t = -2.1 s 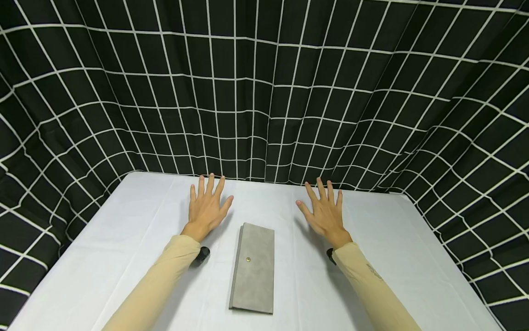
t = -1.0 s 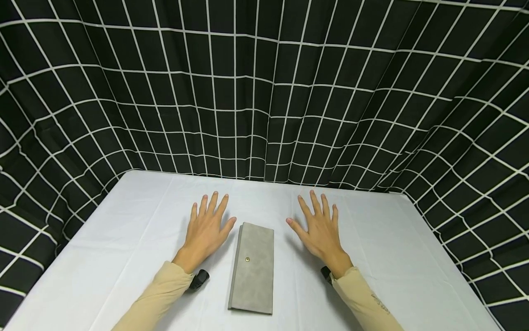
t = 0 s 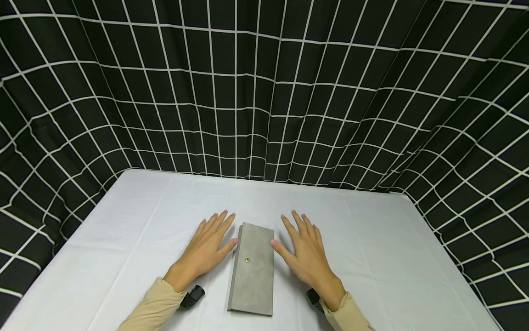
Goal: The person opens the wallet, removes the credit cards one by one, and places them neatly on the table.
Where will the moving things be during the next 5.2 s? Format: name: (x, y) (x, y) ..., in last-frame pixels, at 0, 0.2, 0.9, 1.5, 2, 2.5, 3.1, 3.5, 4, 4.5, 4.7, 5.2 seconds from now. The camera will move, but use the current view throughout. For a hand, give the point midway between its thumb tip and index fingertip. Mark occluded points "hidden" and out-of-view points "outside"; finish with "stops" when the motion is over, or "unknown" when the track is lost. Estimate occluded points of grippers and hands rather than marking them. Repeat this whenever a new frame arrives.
left hand: (240, 227) (241, 231) (243, 245) (243, 252) (243, 251) unknown
right hand: (282, 230) (277, 236) (260, 254) (242, 279) (236, 293) (262, 266) (280, 247) (289, 245) (301, 243) (303, 244) (304, 245) (305, 248)

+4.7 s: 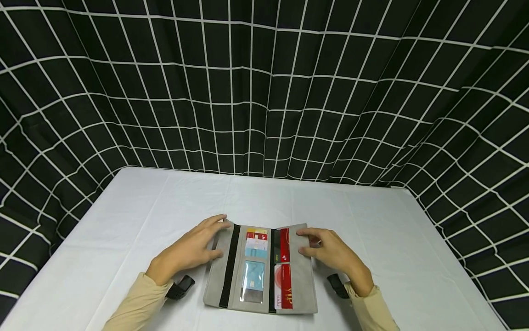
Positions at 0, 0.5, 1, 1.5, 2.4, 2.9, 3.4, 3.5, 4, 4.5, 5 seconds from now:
left hand: (232, 239) (231, 245) (242, 255) (243, 257) (244, 249) (247, 238) (256, 230) stops
right hand: (304, 242) (305, 245) (304, 247) (304, 247) (304, 252) (304, 265) unknown

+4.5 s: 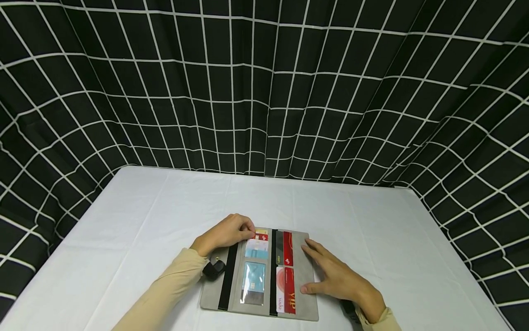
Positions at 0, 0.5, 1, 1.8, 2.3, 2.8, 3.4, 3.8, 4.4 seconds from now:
red VIP card: (258, 239) (258, 239) (258, 236) (257, 234) (256, 228) (256, 229) (252, 222) (246, 221) (238, 212)
left hand: (259, 235) (258, 234) (257, 229) (261, 228) (260, 219) (264, 220) (257, 210) (251, 210) (237, 204)

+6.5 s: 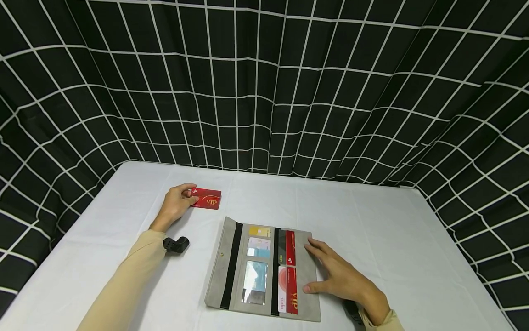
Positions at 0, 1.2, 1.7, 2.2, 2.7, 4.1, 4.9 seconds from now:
left hand: (201, 192) (211, 193) (223, 198) (234, 203) (244, 208) (259, 248) (259, 253)

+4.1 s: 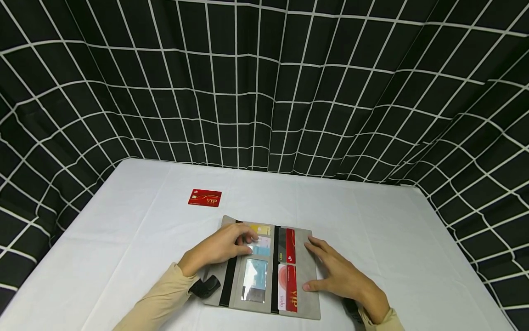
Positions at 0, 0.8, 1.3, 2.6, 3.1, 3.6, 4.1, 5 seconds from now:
light blue card: (257, 267) (257, 267) (257, 266) (258, 259) (258, 253) (258, 252) (258, 250) (259, 235)
left hand: (259, 247) (259, 251) (259, 250) (261, 246) (262, 241) (265, 241) (267, 240) (268, 224)

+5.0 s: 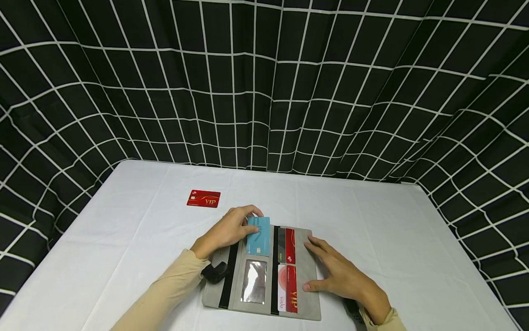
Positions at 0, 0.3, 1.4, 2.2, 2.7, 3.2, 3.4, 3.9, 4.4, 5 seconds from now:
light blue card: (258, 235) (257, 234) (244, 229) (221, 210) (194, 198) (181, 194) (176, 193) (172, 193) stops
left hand: (266, 225) (265, 221) (246, 218) (218, 202) (189, 189) (175, 186) (170, 184) (164, 185) stops

